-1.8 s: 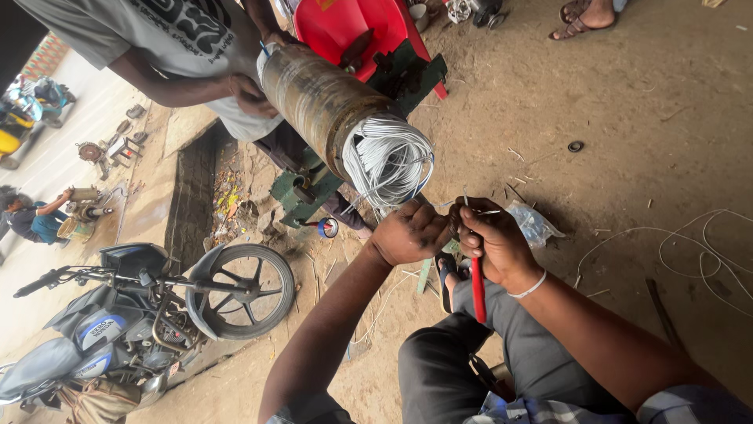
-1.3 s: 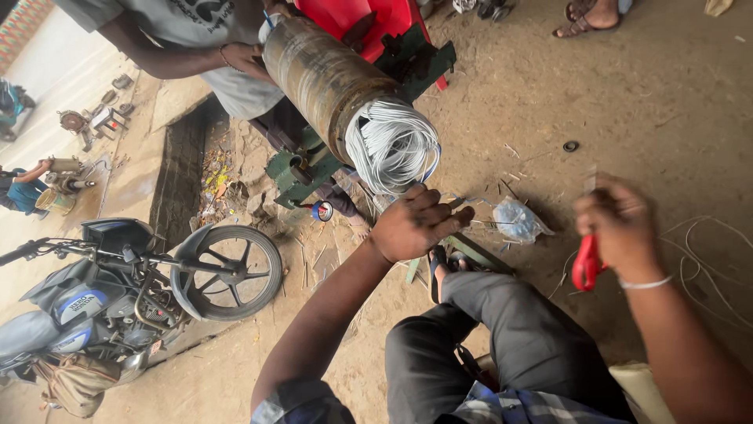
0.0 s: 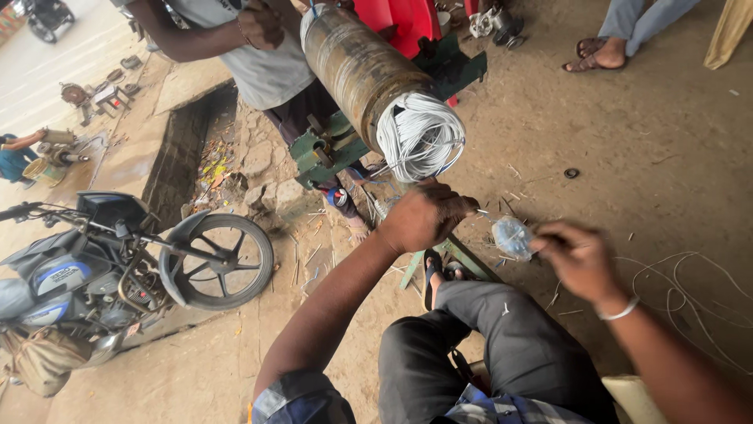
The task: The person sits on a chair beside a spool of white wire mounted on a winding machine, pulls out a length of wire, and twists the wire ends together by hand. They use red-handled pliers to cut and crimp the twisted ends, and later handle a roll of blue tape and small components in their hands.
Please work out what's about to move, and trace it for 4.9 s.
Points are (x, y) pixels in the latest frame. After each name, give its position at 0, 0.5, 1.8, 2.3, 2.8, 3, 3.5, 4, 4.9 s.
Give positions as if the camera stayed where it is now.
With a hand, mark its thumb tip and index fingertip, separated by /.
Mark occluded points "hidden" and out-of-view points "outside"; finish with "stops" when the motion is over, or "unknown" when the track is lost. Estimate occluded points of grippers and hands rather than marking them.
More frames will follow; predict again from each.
red-handled scissors: (538, 225) (537, 256) (513, 216) (542, 281) (604, 255) (633, 242) (616, 218) (670, 295) (520, 303)
white wire lead: (481, 212) (477, 212) (480, 142) stops
white wire lead: hidden hidden (472, 184) (544, 232) (535, 253) (534, 252) (536, 262) (443, 187) (537, 251)
left hand: (464, 218)/(474, 209) (455, 220)/(470, 206) (427, 209)/(452, 196) (516, 236)/(534, 222) (507, 251)/(530, 240) (510, 253)/(523, 240) (502, 257)/(520, 246) (494, 239)/(513, 230) (485, 250)/(511, 235)
right hand: (530, 237)/(531, 226) (567, 220)/(567, 206) (507, 188)/(514, 184) (547, 226)/(525, 211) (544, 251)/(537, 236) (540, 251)/(544, 231) (528, 263)/(533, 251) (592, 291)/(600, 278) (519, 254)/(524, 255)

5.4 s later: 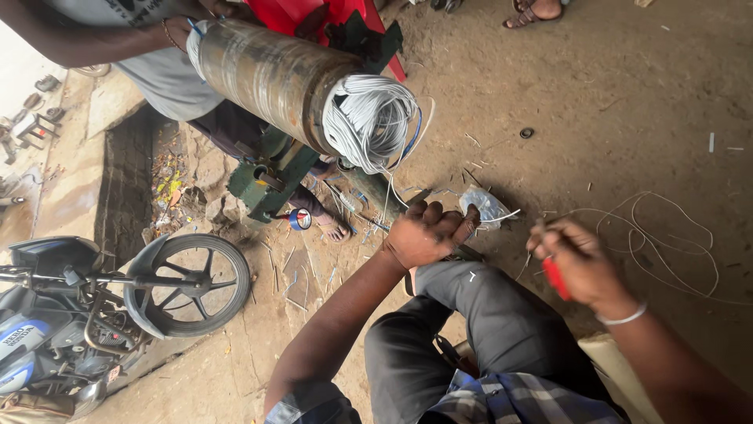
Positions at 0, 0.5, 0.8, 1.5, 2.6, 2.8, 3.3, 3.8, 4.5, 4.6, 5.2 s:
red-handled scissors: (551, 270) (496, 278) (495, 269) (540, 228) (651, 204) (507, 275) (478, 281) (538, 259) (478, 246) (480, 242) (547, 228)
white wire lead: (497, 219) (490, 219) (494, 211) (483, 251) (490, 235) (489, 221) (485, 222) (380, 196) (476, 205) (480, 204) (379, 192)
left hand: (452, 231)/(472, 209) (450, 242)/(466, 218) (455, 233)/(468, 210) (443, 259)/(469, 242) (448, 248)/(467, 227) (444, 239)/(466, 215) (437, 244)/(455, 229) (435, 240)/(447, 211) (454, 228)/(451, 219) (453, 228)/(454, 217) (433, 235)/(445, 223)
right hand: (543, 233)/(534, 230) (497, 236)/(479, 222) (490, 226)/(478, 221) (505, 232)/(507, 216) (547, 223)/(549, 200) (485, 234)/(491, 218) (469, 221)/(475, 228) (528, 220)/(525, 217) (475, 223)/(460, 204) (473, 221)/(463, 210) (593, 172)/(572, 192)

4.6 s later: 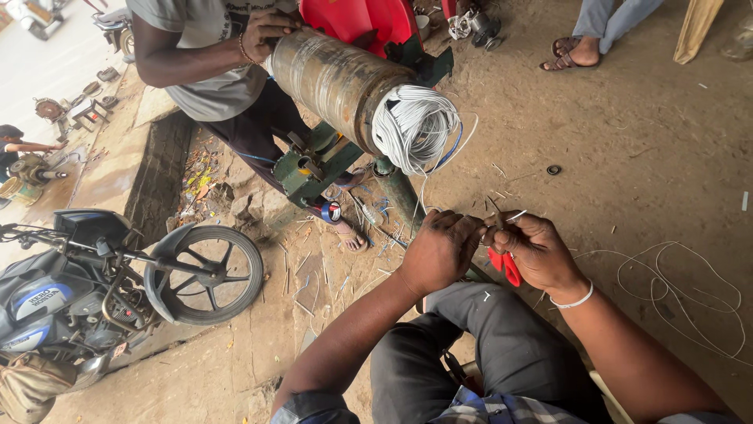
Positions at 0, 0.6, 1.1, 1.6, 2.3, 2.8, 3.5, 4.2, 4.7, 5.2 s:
red-handled scissors: (502, 257) (572, 247) (506, 296) (517, 297) (533, 253) (609, 272) (651, 239) (628, 154) (666, 225) (539, 250)
white wire lead: (471, 132) (471, 132) (471, 132) (471, 132) (471, 132) (471, 132) (489, 160) (544, 212) (512, 215) (533, 222)
white wire lead: (506, 220) (412, 197) (503, 238) (421, 209) (485, 253) (428, 202) (430, 190) hidden hidden hidden
left hand: (479, 238)/(481, 227) (458, 243)/(471, 232) (463, 259)/(475, 236) (461, 265)/(480, 243) (460, 260)/(476, 251) (476, 256)/(489, 232) (500, 157)/(500, 152) (505, 203)/(532, 192) (481, 202)/(502, 191) (494, 202)/(520, 198)
right hand: (498, 236)/(489, 224) (621, 198)/(599, 215) (491, 246)/(494, 229) (500, 238)/(493, 235) (499, 257)/(504, 237) (596, 237)/(603, 233) (636, 187)/(639, 177) (546, 208)/(542, 193) (573, 300)/(575, 274) (523, 226)/(544, 211)

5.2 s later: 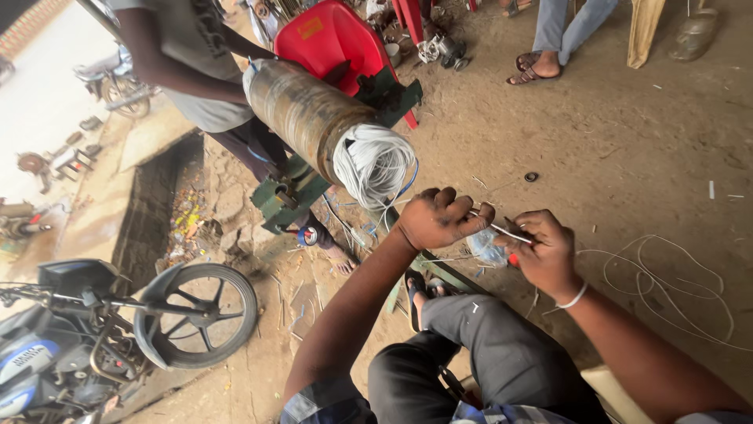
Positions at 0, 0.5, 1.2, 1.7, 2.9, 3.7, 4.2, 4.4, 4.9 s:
red-handled scissors: (514, 257) (494, 249) (554, 281) (515, 269) (510, 274) (619, 225) (497, 252) (489, 248) (638, 223)
white wire lead: (504, 231) (499, 230) (493, 230) (497, 206) (490, 209) (475, 213) (484, 206) (479, 201) (471, 220)
left hand: (466, 215)/(489, 209) (464, 218)/(483, 210) (471, 234)/(481, 207) (479, 218)/(468, 211) (456, 233)/(473, 211) (441, 229)/(458, 214) (463, 221)/(468, 209) (459, 219)/(465, 203) (446, 231)/(456, 218)
right hand: (497, 235)/(514, 219) (481, 226)/(502, 223) (550, 244)/(547, 241) (505, 226)/(497, 204) (488, 217)/(482, 200) (627, 143)/(622, 153) (491, 213)/(474, 194) (483, 206)/(470, 195) (635, 145)/(640, 130)

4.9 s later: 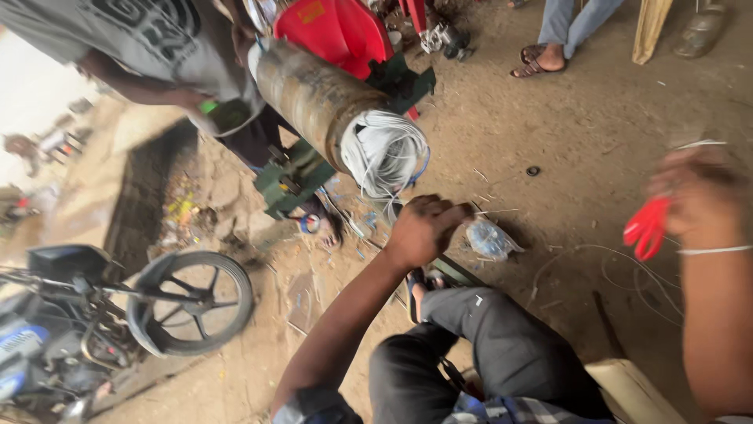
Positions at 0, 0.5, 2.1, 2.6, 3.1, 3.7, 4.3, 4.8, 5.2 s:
red-handled scissors: (652, 219) (507, 218) hidden hidden (583, 316) (486, 338) (493, 341) (499, 344) (503, 346)
white wire lead: (485, 212) (485, 218) (466, 172) stops
left hand: (456, 223)/(467, 210) (456, 223)/(471, 208) (493, 376)/(484, 343) (511, 337)/(510, 323) (505, 331)/(501, 324) (476, 303)/(469, 295) (488, 312)/(474, 293) (496, 315)/(475, 285) (510, 280)/(515, 256)
right hand: (653, 139)/(658, 124) (484, 220)/(486, 202) unknown

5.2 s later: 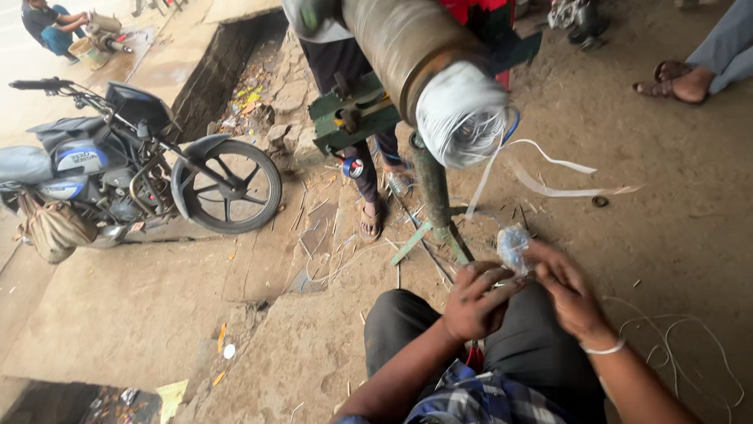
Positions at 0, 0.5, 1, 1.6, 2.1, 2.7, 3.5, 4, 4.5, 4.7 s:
white wire lead: (565, 192) (577, 161) (509, 126) (487, 121) (504, 112) (489, 113) (499, 139) (532, 110) (491, 127) (494, 126)
white wire lead: (480, 188) (491, 174) (496, 138) (476, 116) (492, 109) (480, 107) (491, 137) (514, 126) (505, 156) (500, 155)
left hand: (511, 301)/(528, 282) (510, 228)/(488, 185) (516, 171)/(509, 145) (467, 129)/(469, 111) (487, 111)/(498, 97) (460, 119)/(470, 110) (474, 149)/(471, 147) (508, 206)/(527, 178) (454, 184)/(450, 148) (449, 163)/(446, 129)
right hand: (539, 259)/(521, 232) (594, 159)/(594, 141) (512, 139)/(514, 114) (503, 132)/(492, 119) (507, 123)/(506, 110) (499, 131)/(496, 122) (504, 149)/(498, 141) (548, 86)/(548, 86) (497, 132)/(499, 122) (503, 134)/(503, 125)

